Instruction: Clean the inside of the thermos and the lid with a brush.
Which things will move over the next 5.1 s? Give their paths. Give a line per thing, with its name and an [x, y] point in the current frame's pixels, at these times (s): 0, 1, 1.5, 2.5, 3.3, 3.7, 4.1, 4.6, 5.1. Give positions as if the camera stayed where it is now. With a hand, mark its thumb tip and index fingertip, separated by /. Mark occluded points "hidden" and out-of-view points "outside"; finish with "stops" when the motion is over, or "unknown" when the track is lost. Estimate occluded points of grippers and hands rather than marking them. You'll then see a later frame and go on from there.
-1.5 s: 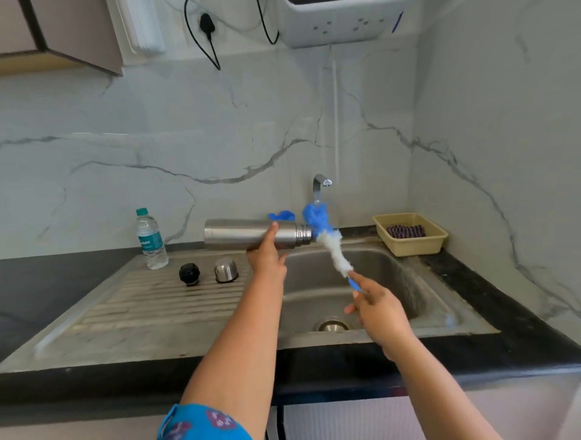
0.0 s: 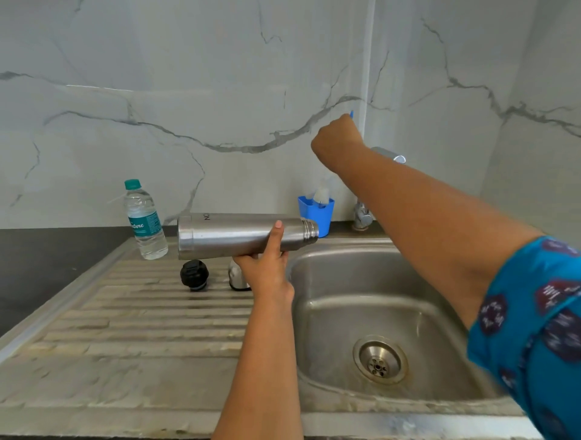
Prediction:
stainless steel thermos: [245, 235] [263, 246] [261, 240] [245, 241] [256, 239] [264, 233] [259, 234] [265, 224] [255, 235]
blue and white bottle brush: [327, 177] [407, 247] [376, 267] [368, 279] [375, 245] [371, 250] [358, 255] [371, 268] [386, 281]
left hand: [281, 225]/[254, 232] [298, 233]/[274, 240] [298, 233]/[270, 239] [286, 232]/[256, 239] [287, 225]/[267, 234] [286, 225]/[262, 228] [280, 227]/[258, 228] [285, 229]/[255, 223] [274, 228]/[246, 235]
right hand: [342, 149]/[339, 156] [447, 290]/[435, 283] [413, 294]/[404, 288] [406, 310]/[397, 302] [408, 278]/[407, 275] [403, 281]/[403, 280] [391, 284]/[392, 285] [404, 291]/[404, 292] [424, 302]/[421, 304]

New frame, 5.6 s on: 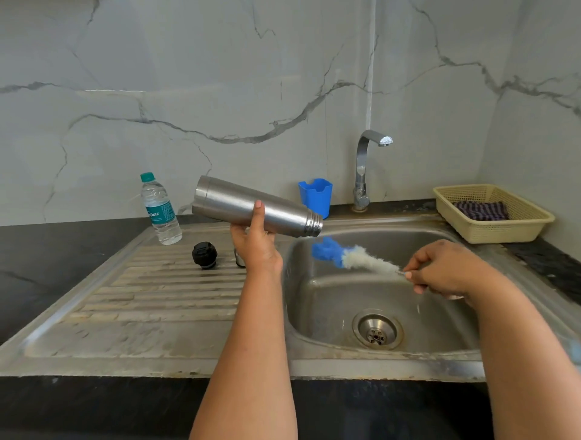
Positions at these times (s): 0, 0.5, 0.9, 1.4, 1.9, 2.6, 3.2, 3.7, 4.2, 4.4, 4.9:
stainless steel thermos: [256, 209] [252, 215] [244, 214] [244, 212] [249, 205] [257, 212] [249, 214] [246, 209] [232, 207] [238, 201] [235, 211]
blue and white bottle brush: [378, 264] [372, 247] [364, 252] [358, 247] [372, 263] [370, 241] [368, 245] [363, 243] [366, 250] [364, 247] [364, 243]
left hand: [262, 205]/[246, 207] [267, 208]/[240, 216] [260, 205]/[227, 216] [260, 205]/[237, 217] [258, 203]/[252, 207] [266, 205]/[244, 208] [269, 199]/[242, 212] [259, 203]/[242, 212] [257, 202]/[239, 213] [253, 202]/[249, 207] [253, 205]/[249, 214]
right hand: [410, 272]/[408, 277] [407, 267]/[410, 269] [396, 272]/[396, 274] [392, 270]/[393, 271] [400, 274]/[398, 277] [404, 267]/[406, 269] [400, 268]/[402, 270] [397, 269]/[399, 270] [403, 273]/[402, 273] stops

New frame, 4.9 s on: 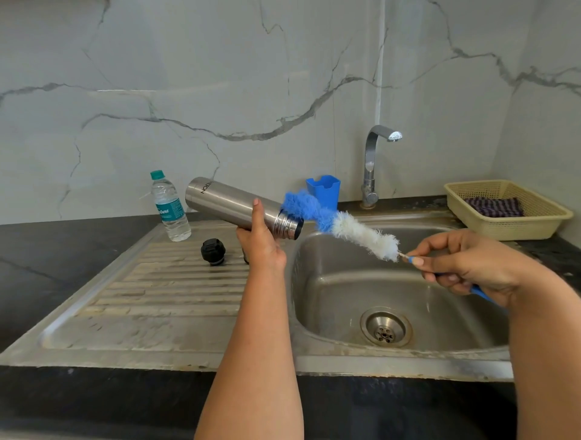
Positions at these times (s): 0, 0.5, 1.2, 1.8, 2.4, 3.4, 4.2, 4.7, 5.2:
stainless steel thermos: [242, 208] [248, 204] [261, 208] [264, 207] [296, 208] [308, 209] stops
blue and white bottle brush: [372, 239] [389, 201] [331, 152] [352, 114] [365, 200] [359, 224] [348, 212] [346, 207] [351, 206]
left hand: [261, 202]/[257, 211] [268, 201]/[258, 208] [275, 204]/[271, 209] [281, 203]/[270, 213] [297, 208]/[300, 215] [308, 206]/[314, 212] [309, 207]/[308, 209] [313, 208]/[309, 210] [322, 215]/[320, 211]
right hand: [412, 269]/[412, 268] [416, 219]/[414, 219] [346, 127]/[352, 130] [380, 88]/[383, 91] [398, 233]/[386, 211] [390, 255]/[372, 250] [379, 235]/[363, 223] [378, 242]/[362, 231] [377, 239]/[367, 224]

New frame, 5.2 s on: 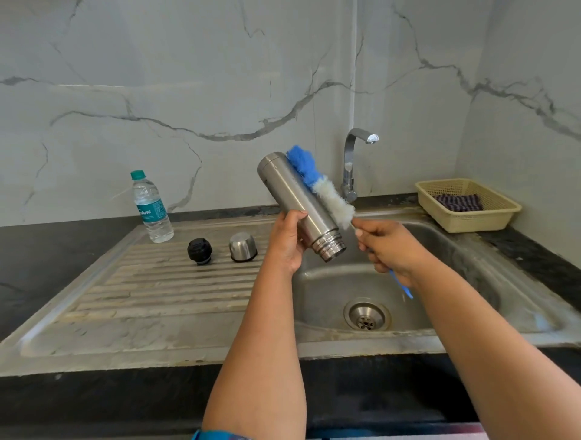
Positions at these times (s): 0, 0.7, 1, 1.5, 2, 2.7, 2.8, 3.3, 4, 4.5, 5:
stainless steel thermos: [299, 204] [282, 205] [305, 205] [315, 212] [308, 206] [288, 204] [284, 206] [305, 216] [284, 212] [288, 214] [289, 213]
blue and white bottle brush: [336, 203] [353, 245] [346, 198] [342, 201] [344, 200] [344, 229] [354, 251] [335, 218] [359, 253] [363, 253] [366, 258]
left hand: [309, 212]/[306, 209] [298, 210]/[286, 208] [312, 215]/[301, 211] [318, 217]/[312, 214] [311, 203]/[311, 209] [291, 199]/[295, 203] [285, 201]/[294, 204] [305, 198]/[308, 204] [286, 204]/[289, 204] [292, 201]/[295, 205] [289, 208]/[289, 208]
right hand: [360, 233]/[351, 220] [381, 273]/[366, 258] [368, 230]/[356, 216] [366, 238]/[353, 224] [365, 234]/[354, 220] [372, 267]/[357, 264] [384, 288]/[366, 277] [366, 253]/[353, 243] [394, 287]/[376, 275] [397, 287]/[383, 283] [399, 292]/[381, 280]

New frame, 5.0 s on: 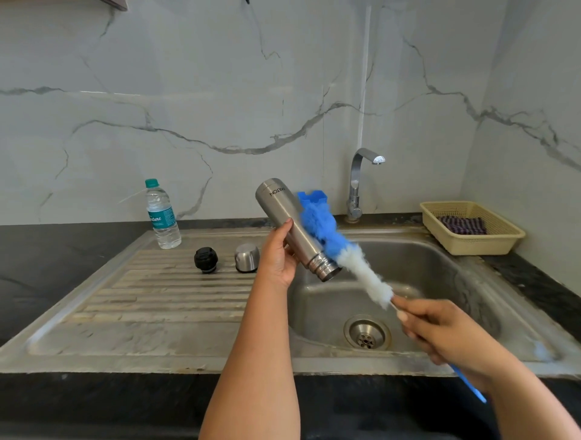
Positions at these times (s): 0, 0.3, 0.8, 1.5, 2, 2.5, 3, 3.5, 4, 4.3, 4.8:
stainless steel thermos: [295, 228] [312, 229] [299, 224] [292, 226] [297, 234] [236, 233] [137, 232] [133, 235] stops
blue and white bottle brush: [368, 277] [351, 224] [349, 240] [360, 254] [362, 256] [331, 246] [313, 242] [312, 242] [313, 243] [314, 239] [324, 218]
black thermos stopper lid: [206, 259] [206, 259] [206, 259] [206, 259] [206, 259] [206, 259] [206, 259] [206, 259] [206, 259] [206, 259] [198, 238]
left hand: [295, 223]/[295, 223] [303, 223]/[308, 224] [301, 220]/[297, 220] [303, 230]/[277, 221] [311, 237]/[278, 222] [247, 248]/[215, 227] [153, 240]/[121, 226] [149, 241]/[120, 228] [153, 238]/[96, 229] [206, 252]/[187, 228] [214, 240]/[192, 235]
right hand: [399, 313]/[381, 300] [376, 260]/[362, 250] [376, 267]/[364, 253] [384, 275]/[375, 266] [385, 277]/[377, 266] [344, 268]/[336, 273] [323, 260]/[320, 263] [322, 259]/[319, 261] [324, 260]/[321, 260] [325, 258]/[321, 258] [336, 238]/[336, 238]

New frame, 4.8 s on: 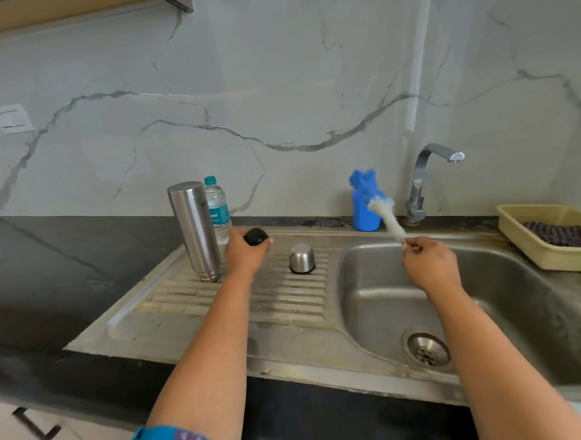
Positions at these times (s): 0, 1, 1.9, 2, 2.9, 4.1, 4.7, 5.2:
blue and white bottle brush: [390, 220] [389, 163] [413, 257] [408, 261] [412, 257] [429, 255] [433, 256] [444, 258]
black thermos stopper lid: [256, 237] [341, 238] [342, 236] [334, 235] [337, 228] [350, 234] [344, 231] [363, 243]
left hand: [272, 239]/[250, 233] [344, 229]/[336, 236] [337, 227]/[341, 227] [331, 226]/[336, 224] [338, 226]/[336, 225] [365, 248]/[346, 225] [361, 241]/[344, 218] [380, 255]/[360, 230]
right hand: [405, 244]/[403, 243] [396, 142]/[404, 138] [443, 278]/[431, 274] [439, 283]/[426, 272] [443, 280]/[429, 271] [464, 275]/[452, 262] [467, 276]/[455, 263] [479, 276]/[468, 268]

